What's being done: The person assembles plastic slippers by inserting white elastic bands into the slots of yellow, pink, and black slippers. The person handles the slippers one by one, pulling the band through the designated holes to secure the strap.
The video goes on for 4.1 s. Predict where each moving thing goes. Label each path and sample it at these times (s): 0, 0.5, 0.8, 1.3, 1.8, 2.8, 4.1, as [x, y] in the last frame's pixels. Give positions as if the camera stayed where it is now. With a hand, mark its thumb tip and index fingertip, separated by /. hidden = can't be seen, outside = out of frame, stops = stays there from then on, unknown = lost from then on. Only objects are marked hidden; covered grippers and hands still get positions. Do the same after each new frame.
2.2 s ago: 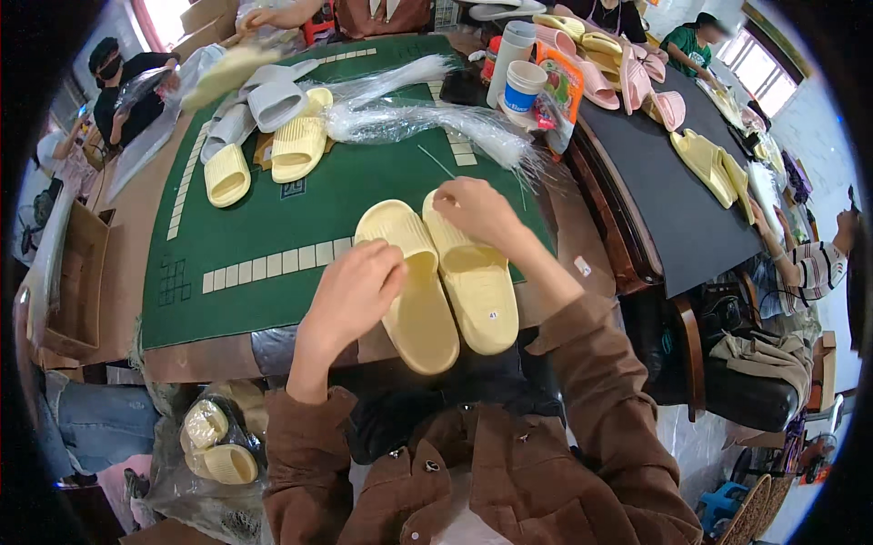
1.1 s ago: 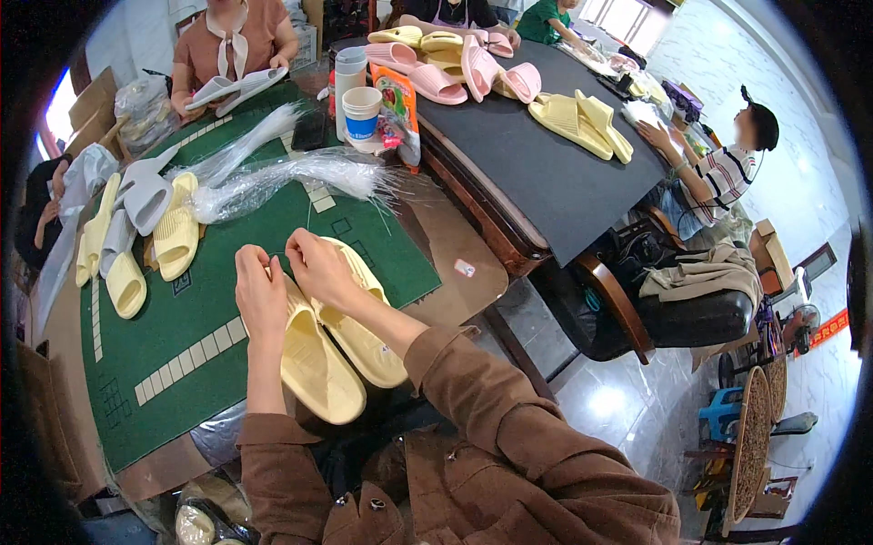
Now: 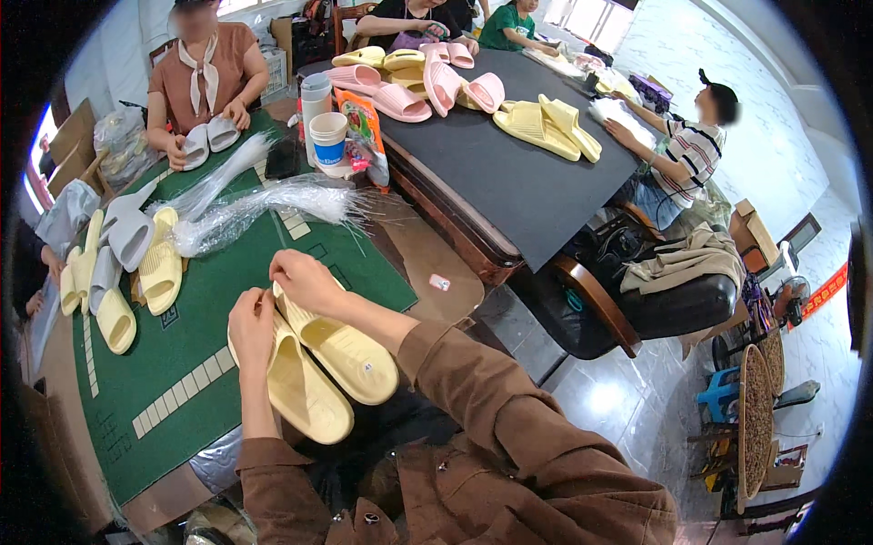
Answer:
yellow slipper: [293, 372] [295, 377] [281, 367] [283, 362] [270, 370] [111, 500] [98, 487]
yellow slipper: [341, 341] [334, 327] [334, 324] [334, 323] [323, 338] [124, 465] [115, 468]
yellow slipper: [535, 134] [535, 134] [529, 126] [519, 141] [513, 198] [498, 213] [297, 328]
yellow slipper: hidden hidden hidden [529, 109] [529, 109] [456, 204] [265, 366]
left hand: [267, 292]/[265, 296] [283, 304]/[276, 292] [310, 345]/[300, 305] [301, 348]/[298, 307] [290, 351]/[289, 310] [107, 468]/[89, 448] [267, 332]/[264, 309]
right hand: [278, 273]/[277, 273] [534, 138]/[525, 134] [551, 137]/[563, 132] [530, 151]/[540, 151] [524, 220]/[537, 210] [504, 195]/[507, 184] [300, 308]/[274, 271]

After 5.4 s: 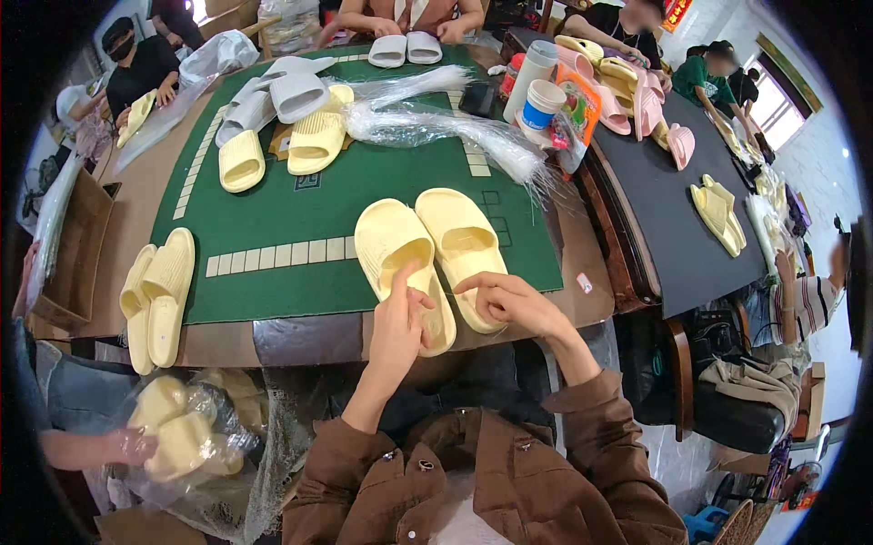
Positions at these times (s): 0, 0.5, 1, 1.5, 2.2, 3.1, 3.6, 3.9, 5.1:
yellow slipper: [464, 256] [457, 245] [457, 267] [458, 285] [460, 295] stops
yellow slipper: [404, 272] [401, 272] [394, 282] [392, 279] [393, 280] [394, 292] stops
thin white plastic band: [443, 294] hidden hidden hidden [419, 190] [422, 174] [418, 175] [428, 175] [419, 183]
left hand: [411, 293]/[409, 262] [419, 276]/[410, 253] [442, 274]/[419, 259] [446, 281]/[410, 248] [440, 279]/[412, 261] [424, 281]/[410, 267] [403, 209]/[400, 209] [398, 210]/[395, 209] [395, 203]/[396, 205]
right hand: [487, 296]/[463, 296] [461, 242]/[451, 228] [447, 268]/[445, 263] [464, 292]/[448, 276] [417, 208]/[419, 205] [427, 201]/[426, 197] [425, 203]/[426, 198] [429, 201]/[430, 198] [422, 206]/[423, 207]

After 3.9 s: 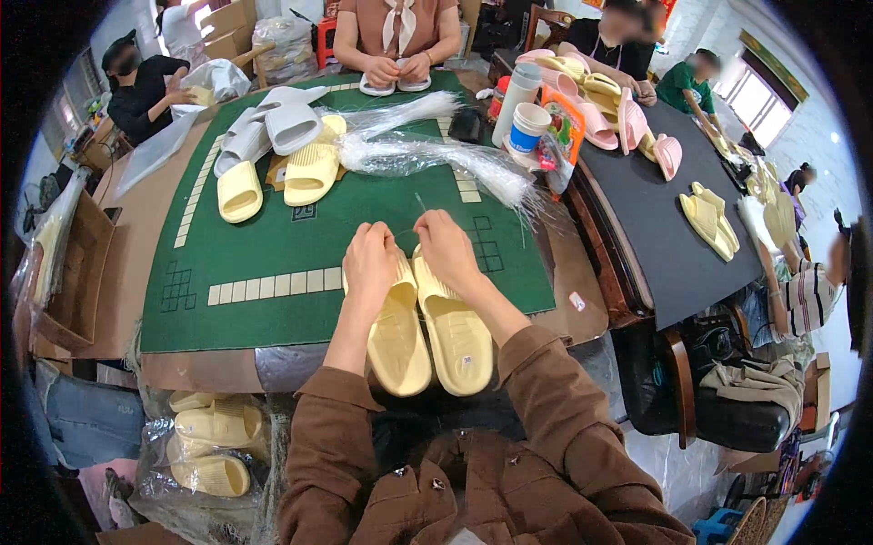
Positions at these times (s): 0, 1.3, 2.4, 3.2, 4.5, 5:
yellow slipper: [454, 320] [454, 320] [454, 310] [309, 323] [173, 321] [173, 321]
yellow slipper: [391, 322] [391, 322] [385, 304] [252, 303] [145, 340] [145, 340]
yellow slipper: [705, 226] [705, 226] [705, 226] [658, 249] [552, 262] [501, 278]
yellow slipper: [716, 214] [716, 214] [716, 214] [716, 214] [467, 272] [414, 298]
left hand: [392, 239]/[390, 238] [390, 233]/[391, 234] [420, 353]/[420, 310] [286, 332]/[279, 321] [461, 285]/[462, 256] [399, 300]/[395, 279]
right hand: [422, 229]/[423, 226] [416, 234]/[417, 234] [712, 249]/[714, 247] [662, 260]/[662, 263] [535, 316]/[562, 262] [528, 293]/[532, 258]

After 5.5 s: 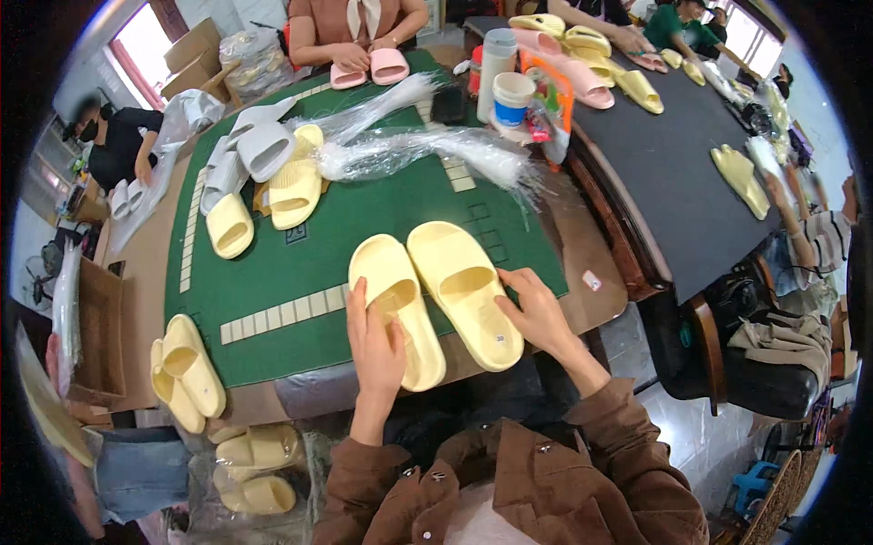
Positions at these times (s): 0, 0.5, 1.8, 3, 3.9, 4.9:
yellow slipper: [465, 293] [464, 301] [464, 301] [464, 301] [463, 297] [453, 309]
yellow slipper: [397, 311] [410, 323] [405, 337] [405, 337] [410, 325] [400, 329]
thin white plastic band: hidden [504, 273] [426, 418] [350, 348] hidden hidden
left hand: [392, 321]/[380, 299] [416, 338]/[393, 314] [383, 356]/[380, 340] [359, 377]/[370, 362] [448, 331]/[407, 304] [430, 317]/[408, 306]
right hand: [501, 297]/[503, 271] [523, 280]/[510, 267] [548, 308]/[522, 289] [567, 286]/[551, 278] [470, 295]/[460, 281] [424, 301]/[427, 287]

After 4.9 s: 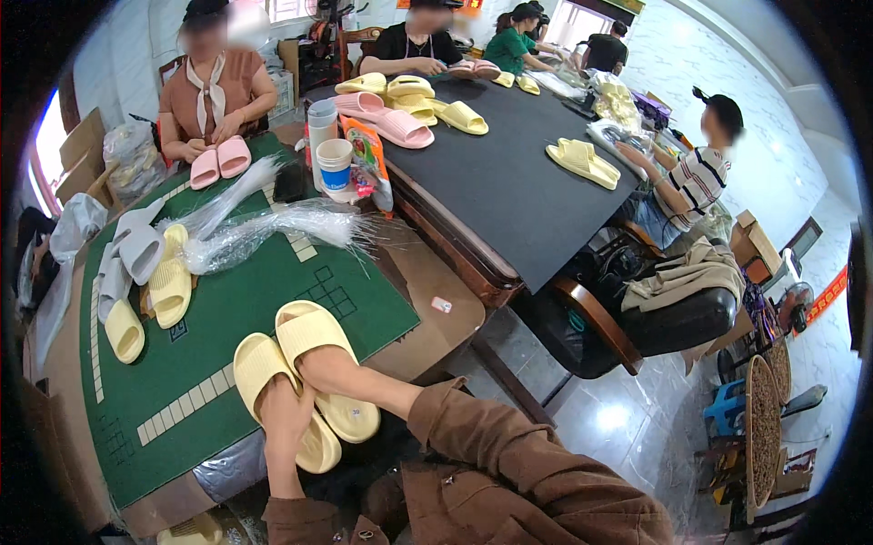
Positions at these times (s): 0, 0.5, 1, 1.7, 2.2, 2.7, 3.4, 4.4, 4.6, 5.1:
left hand: [306, 381]/[286, 376] [302, 376]/[287, 374] [298, 365]/[289, 389] [307, 364]/[285, 374] [308, 365]/[282, 374] [307, 365]/[279, 372] [254, 323]/[248, 302] [253, 320]/[259, 321] [254, 321]/[260, 321] [255, 312]/[261, 313]
right hand: [299, 369]/[299, 356] [308, 380]/[302, 365] [328, 340]/[309, 345] [269, 330]/[268, 326] [256, 340]/[250, 338] [254, 340]/[256, 333] [258, 307]/[259, 303] [265, 303]/[267, 299] [271, 289]/[266, 292] [266, 298]/[263, 298]

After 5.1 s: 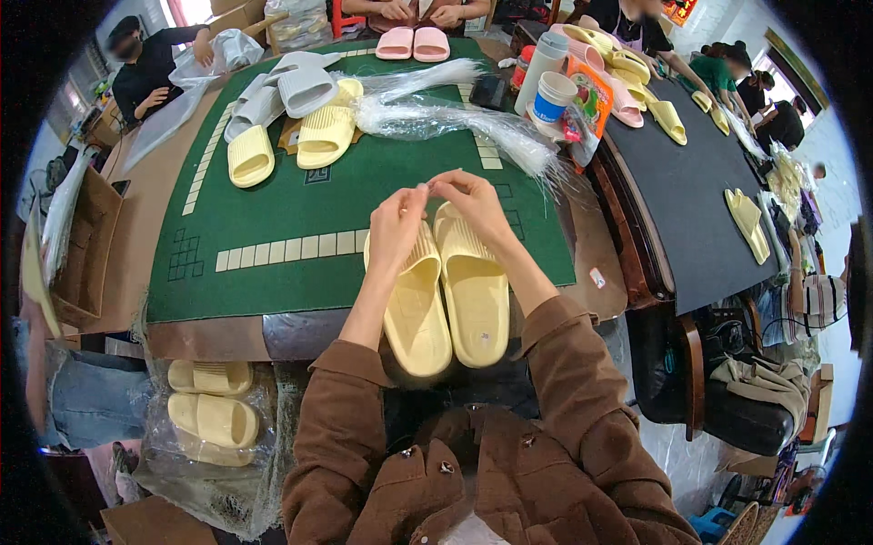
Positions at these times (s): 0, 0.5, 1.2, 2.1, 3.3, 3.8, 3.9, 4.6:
yellow slipper: [473, 285] [473, 285] [479, 282] [204, 273] hidden hidden hidden hidden
yellow slipper: [412, 300] [412, 300] [411, 293] [169, 279] hidden hidden hidden hidden
pair of pink slippers: [621, 102] [621, 102] [621, 102] [621, 102] [601, 77] [670, 179] [654, 189] [537, 235]
thin white plastic band: [426, 185] [458, 170] [729, 197] [704, 260] hidden hidden hidden hidden
left hand: [419, 193]/[422, 197] [414, 203]/[420, 200] [451, 239]/[448, 214] [215, 267]/[210, 235] [320, 255]/[313, 231] [322, 250]/[317, 228] [323, 250]/[321, 227] [509, 320]/[505, 260]
right hand: [437, 185]/[431, 184] [502, 156]/[496, 155] [742, 203]/[734, 193] [669, 229]/[663, 227] [615, 113]/[594, 83] [650, 229]/[657, 183] [621, 247]/[636, 197] [545, 221]/[578, 190]

